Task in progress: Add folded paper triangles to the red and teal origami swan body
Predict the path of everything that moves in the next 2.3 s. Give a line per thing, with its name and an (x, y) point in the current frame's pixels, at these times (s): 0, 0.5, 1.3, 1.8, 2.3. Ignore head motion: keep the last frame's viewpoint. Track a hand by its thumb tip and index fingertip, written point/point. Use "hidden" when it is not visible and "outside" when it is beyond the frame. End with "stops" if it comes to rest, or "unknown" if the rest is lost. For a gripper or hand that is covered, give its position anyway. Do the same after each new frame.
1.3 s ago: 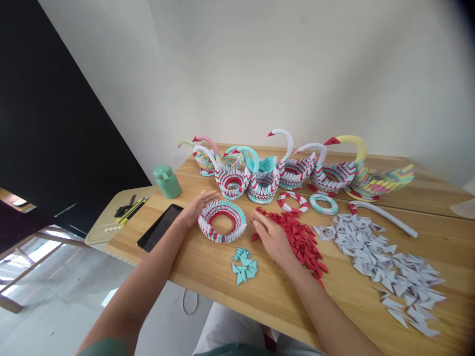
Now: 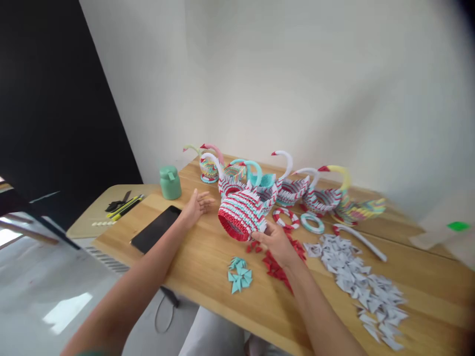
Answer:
red, white and teal origami swan body: (242, 215) (255, 211) (228, 224) stops
left hand: (197, 190)/(210, 193) (195, 191)/(208, 194) (206, 194)/(217, 198) (218, 207)/(226, 201) (204, 193)/(215, 197)
right hand: (248, 232)/(246, 224) (264, 228)/(260, 221) (246, 232)/(248, 210) (234, 239)/(239, 210) (220, 243)/(222, 235)

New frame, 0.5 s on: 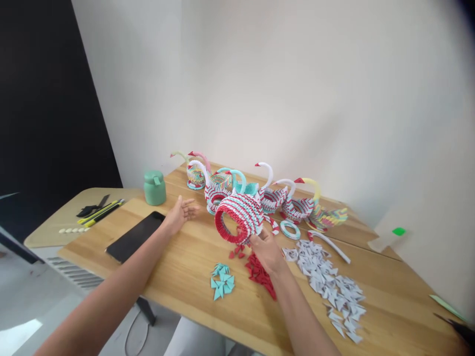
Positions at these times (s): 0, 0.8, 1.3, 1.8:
red, white and teal origami swan body: (239, 218) (213, 231) stops
left hand: (182, 197)/(195, 201) (192, 200)/(204, 205) (204, 213)/(213, 207) (191, 199)/(201, 204)
right hand: (247, 233)/(244, 227) (231, 238)/(233, 217) (219, 245)/(225, 217) (205, 250)/(206, 242)

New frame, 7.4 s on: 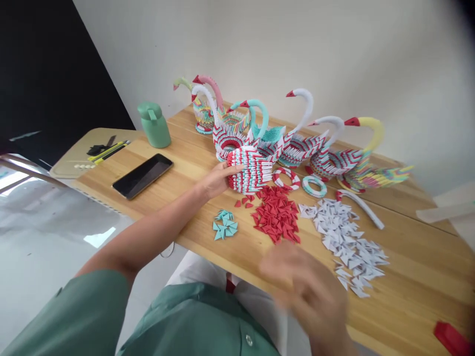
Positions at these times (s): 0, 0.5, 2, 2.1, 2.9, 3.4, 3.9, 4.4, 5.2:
red, white and teal origami swan body: (249, 170) (248, 170) (251, 168) (253, 170) (251, 170) (256, 173) (260, 183) stops
teal folded paper triangle: hidden (233, 216) (289, 187) (291, 187) (273, 200) (283, 196) (294, 195) (288, 197) (287, 198)
left hand: (246, 167)/(249, 162) (246, 166)/(249, 164) (247, 167)/(249, 166) (248, 169)/(251, 167) (247, 166)/(250, 163) (252, 175)/(256, 172) (257, 186)/(262, 183) (256, 187)/(260, 185) (257, 188)/(260, 187)
right hand: (260, 251)/(252, 242) (237, 216)/(233, 215) (295, 192)/(296, 193) (295, 192)/(296, 193) (271, 200)/(271, 199) (282, 196)/(282, 199) (296, 194)/(289, 193) (292, 197)/(290, 198) (290, 197)/(286, 198)

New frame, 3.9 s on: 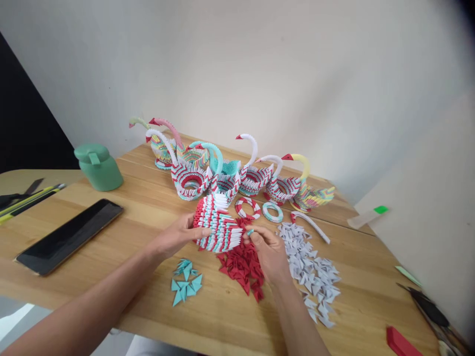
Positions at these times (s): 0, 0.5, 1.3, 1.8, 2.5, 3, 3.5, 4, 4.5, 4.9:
red, white and teal origami swan body: (217, 224) (216, 227) (217, 226) (217, 226) (211, 216) (211, 217) (211, 217) (212, 219) (215, 223) (215, 225)
teal folded paper triangle: (249, 232) (245, 235) (244, 236) (244, 237) (242, 277) (242, 275) (256, 246) (254, 228) (248, 226) (234, 232)
left hand: (212, 231)/(220, 222) (212, 231)/(219, 225) (213, 233)/(218, 227) (213, 234)/(217, 229) (210, 221)/(212, 214) (210, 222)/(213, 215) (209, 222)/(212, 216) (210, 222)/(212, 219) (211, 225)/(215, 219) (210, 227)/(215, 221)
right hand: (251, 232)/(246, 229) (248, 235)/(247, 234) (246, 236)/(244, 235) (248, 232)/(243, 236) (248, 258)/(243, 262) (248, 272)/(235, 276) (253, 252)/(245, 244) (256, 227)/(249, 227) (252, 225)/(248, 225) (254, 228)/(252, 226)

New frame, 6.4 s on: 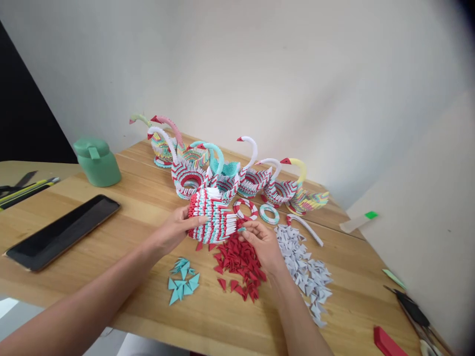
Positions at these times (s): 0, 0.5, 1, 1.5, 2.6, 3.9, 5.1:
red, white and teal origami swan body: (212, 217) (215, 221) (216, 223) stops
left hand: (209, 219)/(213, 212) (212, 224)/(214, 221) (214, 228)/(218, 221) (214, 230)/(217, 224) (215, 232)/(218, 226) (216, 233)/(218, 226) (216, 236)/(217, 229)

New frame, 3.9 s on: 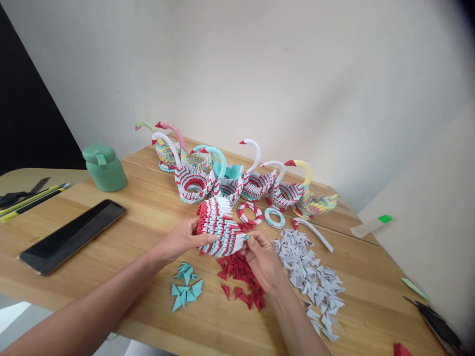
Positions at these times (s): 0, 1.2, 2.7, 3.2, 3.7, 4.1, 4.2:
right hand: (249, 239)/(248, 240) (249, 240)/(248, 238) (249, 237)/(250, 237) (248, 239)/(249, 237) (247, 240)/(247, 236) (241, 240)/(244, 233) (242, 237)/(244, 229)

